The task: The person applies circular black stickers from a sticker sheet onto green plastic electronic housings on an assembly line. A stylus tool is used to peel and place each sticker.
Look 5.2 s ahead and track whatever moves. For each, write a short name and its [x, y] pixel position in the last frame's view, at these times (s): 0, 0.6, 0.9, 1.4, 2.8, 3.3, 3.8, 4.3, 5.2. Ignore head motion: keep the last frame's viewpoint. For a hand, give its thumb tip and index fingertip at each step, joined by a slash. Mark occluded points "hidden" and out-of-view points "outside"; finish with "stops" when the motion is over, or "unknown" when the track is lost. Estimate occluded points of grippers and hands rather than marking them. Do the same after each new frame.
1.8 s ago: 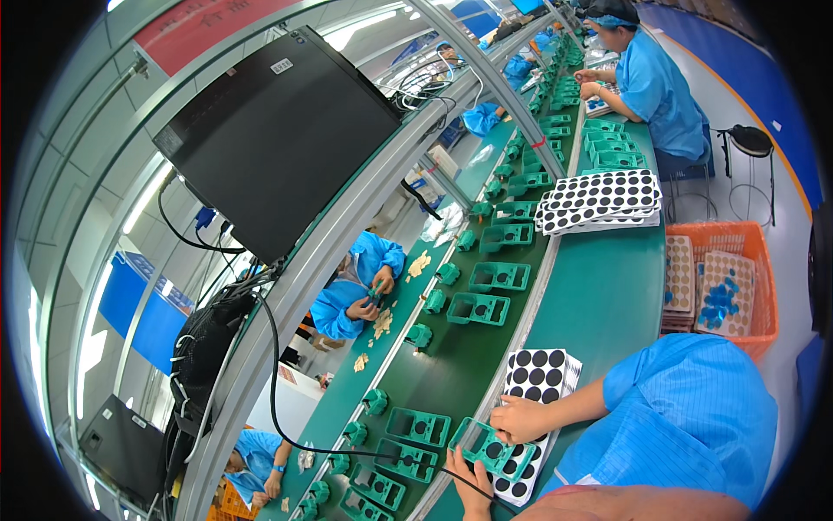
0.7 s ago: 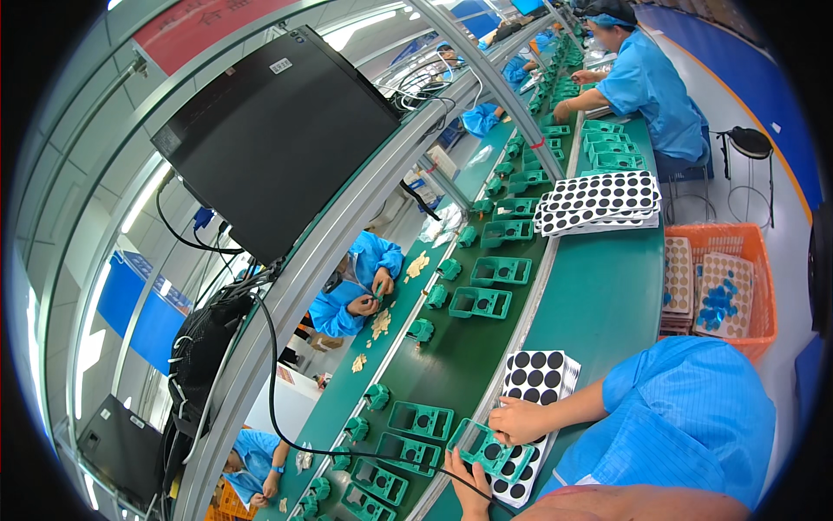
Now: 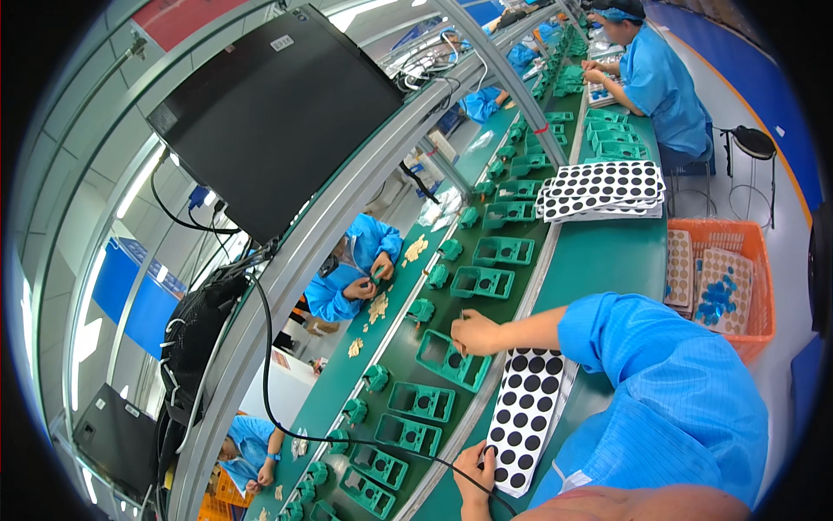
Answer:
green plastic housing: [407, 435] [407, 435] [407, 435] [403, 424] [445, 493] [432, 487] [440, 505] stops
metal tweezers: hidden hidden [444, 373] [449, 371] [515, 397] [517, 386] [516, 372] [530, 356] [553, 311]
white sheet of round black stickers: [525, 414] [525, 414] [525, 414] [525, 414] [525, 414] [525, 414] [525, 414] [512, 434] [533, 429]
left hand: [492, 450]/[484, 444] [454, 453]/[463, 454] [425, 461]/[409, 460] [421, 435]/[400, 436] [458, 504]/[439, 499] [471, 494]/[446, 487] [542, 464]/[524, 441] [557, 439]/[531, 417] [551, 448]/[509, 420]
right hand: [463, 350]/[464, 348] [452, 382]/[448, 373] [447, 413]/[435, 392] [450, 413]/[442, 389] [509, 402]/[503, 404] [506, 398]/[505, 399] [508, 384]/[510, 386] [523, 370]/[525, 370] [546, 315]/[541, 318]

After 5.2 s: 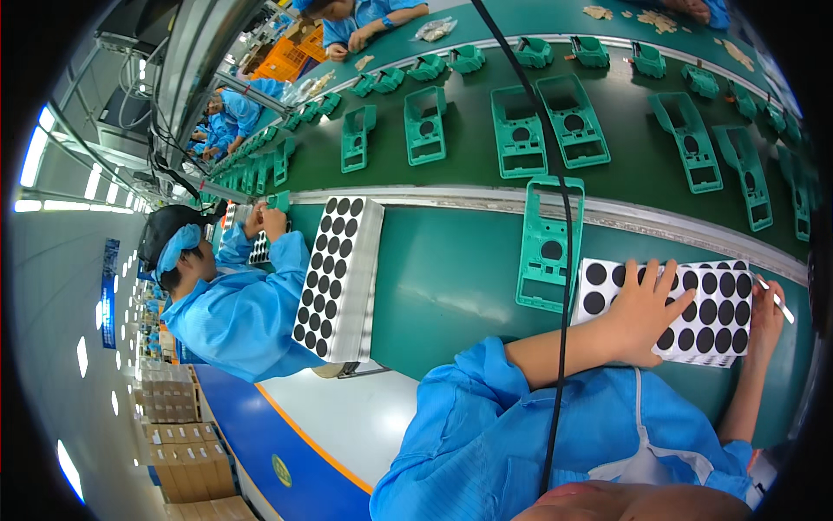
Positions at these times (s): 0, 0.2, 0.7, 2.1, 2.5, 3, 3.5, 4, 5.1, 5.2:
metal tweezers: [773, 298] [775, 299] [764, 312] [742, 298] [742, 290] [744, 289] [744, 293] [735, 305] stops
left hand: [656, 357]/[687, 289] [655, 359]/[688, 293] [671, 366]/[696, 306] [682, 354]/[697, 298] [682, 349]/[698, 295] [683, 347]/[698, 297] [682, 349]/[697, 295] [664, 348]/[681, 301] [657, 345]/[682, 303] [656, 348]/[681, 308]
right hand: [770, 289]/[765, 280] [771, 289]/[765, 281] [761, 304]/[759, 296] [741, 294]/[738, 288] [741, 287]/[736, 284] [742, 285]/[738, 281] [740, 290]/[737, 284] [719, 299]/[720, 297] [725, 298]/[725, 296] [720, 302]/[720, 298]

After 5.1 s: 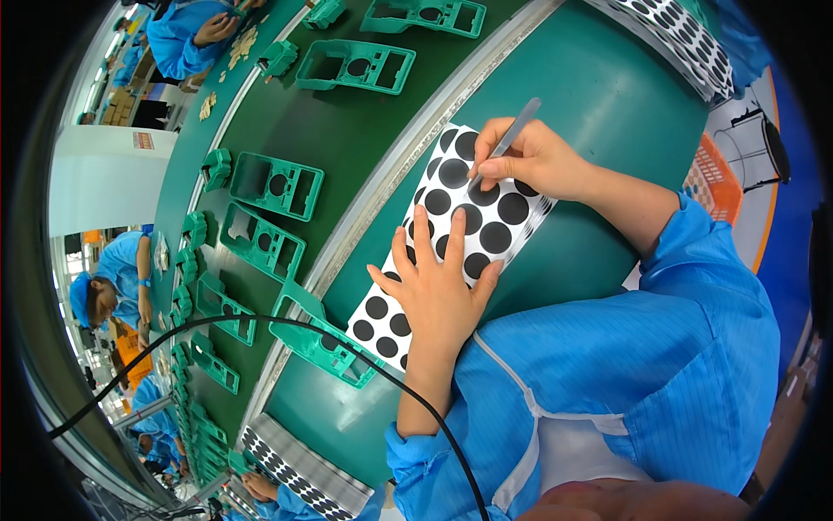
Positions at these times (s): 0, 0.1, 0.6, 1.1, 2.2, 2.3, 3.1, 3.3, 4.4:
green plastic housing: [262, 241] [262, 241] [262, 241] [262, 241] [278, 228] [279, 231] [366, 302] stops
metal tweezers: [505, 142] [505, 148] [501, 160] [513, 167] [447, 161] [448, 161] [410, 258] [411, 265] [408, 283]
round black sticker: [484, 191] [484, 191] [484, 191] [489, 269] [394, 216] [395, 216] [360, 310] [361, 310] [360, 317]
left hand: [491, 265]/[463, 217] [494, 268]/[467, 221] [493, 270]/[471, 224] [494, 271]/[435, 224] [278, 251]/[243, 235] [279, 254]/[243, 238] [378, 330]/[343, 310] [378, 330]/[347, 311] [379, 332]/[355, 315]
right hand: [481, 166]/[481, 162] [483, 175]/[480, 170] [479, 186]/[482, 183] [503, 187]/[503, 181] [431, 170]/[436, 166] [430, 171]/[436, 166] [389, 273]/[388, 272] [390, 279]/[386, 280] [386, 297]/[384, 299]

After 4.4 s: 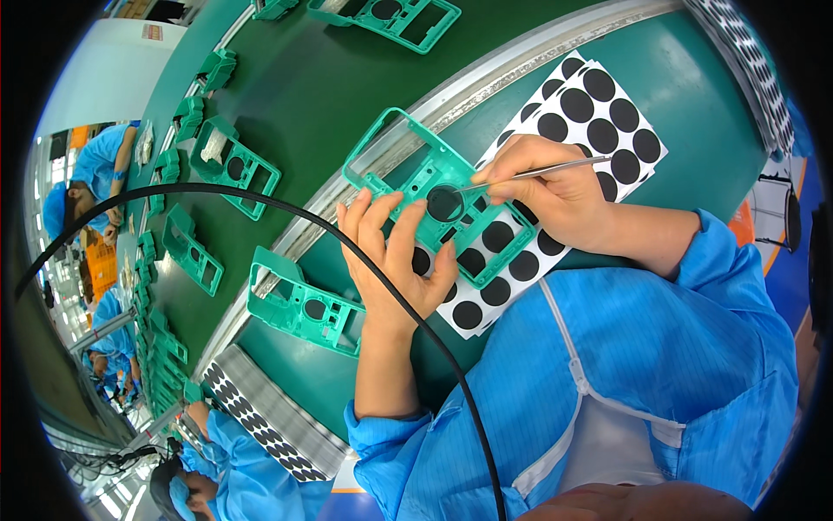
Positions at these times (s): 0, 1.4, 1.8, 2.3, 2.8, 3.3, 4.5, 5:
green plastic housing: [441, 199] [432, 202] [429, 204] [425, 208] [412, 217] [411, 226] [368, 314] [335, 352]
metal tweezers: [536, 173] [521, 179] [516, 179] [515, 181] [511, 199] [505, 226] [516, 137] [517, 171]
round black sticker: [445, 204] [435, 205] [432, 208] [427, 212] [411, 223] [419, 226] [377, 314] [346, 351]
left hand: [444, 239]/[421, 207] [437, 248]/[447, 220] [438, 249]/[449, 220] [437, 249]/[449, 218] [433, 250]/[443, 220] [428, 254]/[433, 213] [453, 219]/[384, 180] [439, 229]/[393, 192]
right hand: [496, 185]/[492, 186] [482, 191]/[482, 191] [478, 190]/[481, 191] [476, 192]/[478, 193] [473, 204]/[473, 204] [467, 220]/[464, 220] [503, 136]/[501, 126] [493, 160]/[494, 158]

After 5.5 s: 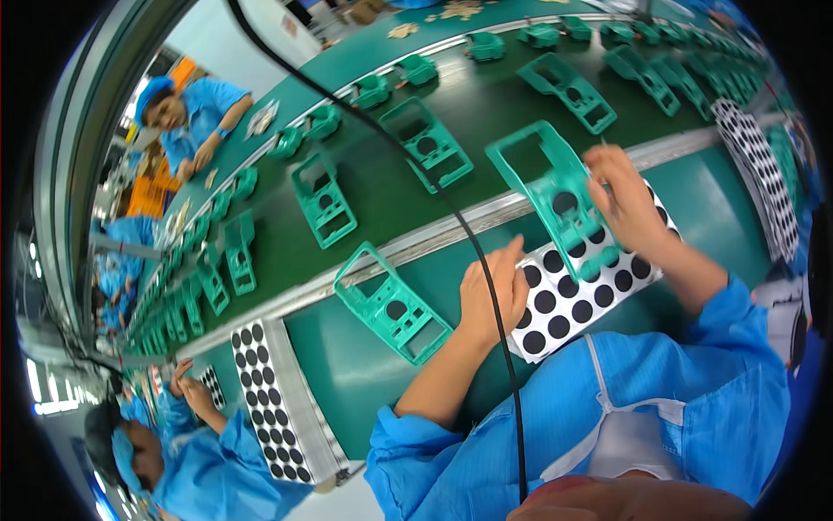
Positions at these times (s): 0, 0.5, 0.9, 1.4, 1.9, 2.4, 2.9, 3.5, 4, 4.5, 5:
green plastic housing: [557, 199] [520, 124] stops
metal tweezers: [607, 176] [549, 197] [537, 218] [541, 222] [540, 221] [539, 222] [545, 244] hidden hidden hidden hidden
white sheet of round black stickers: [588, 276] [588, 276] [588, 276] [588, 276] [588, 276] [588, 276] [588, 276] [572, 275] [580, 268] [575, 274] [563, 278]
round black sticker: [564, 204] [515, 119] stops
left hand: [518, 273]/[518, 238] [537, 281]/[537, 264] [535, 279]/[533, 261] [537, 282]/[531, 267] [535, 279]/[516, 275] [523, 268]/[515, 272] [527, 263]/[525, 265] [546, 310]/[516, 255] [549, 345]/[510, 263] [531, 345]/[523, 268] [554, 352]/[555, 287]
right hand: [591, 185]/[598, 181] [535, 216]/[531, 195] [525, 233]/[524, 221] [528, 235]/[528, 224] [528, 236]/[528, 225] [526, 237]/[528, 227] [535, 271]/[545, 256] [533, 252]/[537, 238] [525, 264]/[524, 251] [637, 202]/[633, 186] [637, 199]/[631, 192]

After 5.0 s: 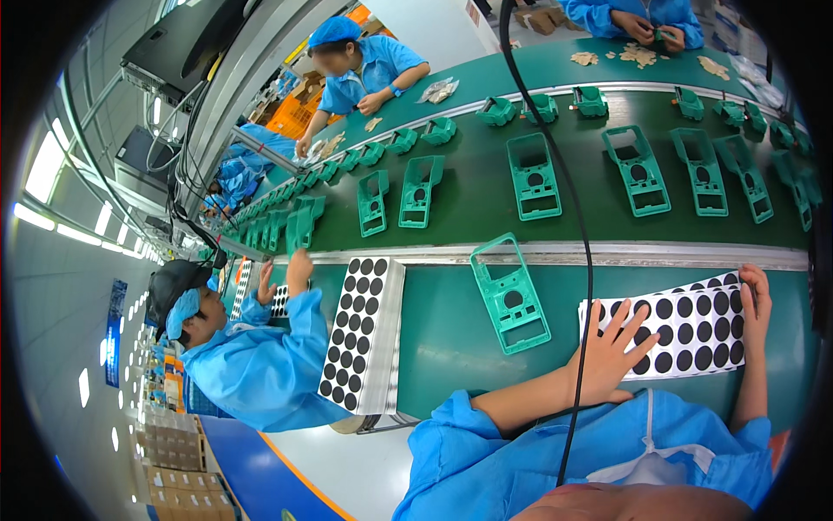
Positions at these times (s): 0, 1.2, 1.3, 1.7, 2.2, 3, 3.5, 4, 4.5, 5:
metal tweezers: hidden hidden hidden hidden hidden [757, 303] [720, 328] [714, 333] [714, 333] [721, 338]
white sheet of round black stickers: [664, 332] [647, 330] stops
round black sticker: hidden hidden hidden hidden hidden [707, 350] [707, 350] [707, 350] [707, 350] [686, 359]
left hand: [628, 397]/[656, 336] [652, 391]/[680, 331] [659, 392]/[688, 343] [662, 386]/[688, 340] [661, 384]/[686, 342] [641, 379]/[670, 351] [636, 380]/[667, 360] unknown
right hand: [745, 287]/[742, 279] [730, 288]/[728, 282] [738, 291]/[737, 282] [735, 279]/[734, 269] [735, 283]/[734, 275] [767, 302]/[748, 283] [701, 336]/[704, 336] [695, 343]/[697, 340] [695, 345]/[697, 344] [717, 335]/[724, 333]

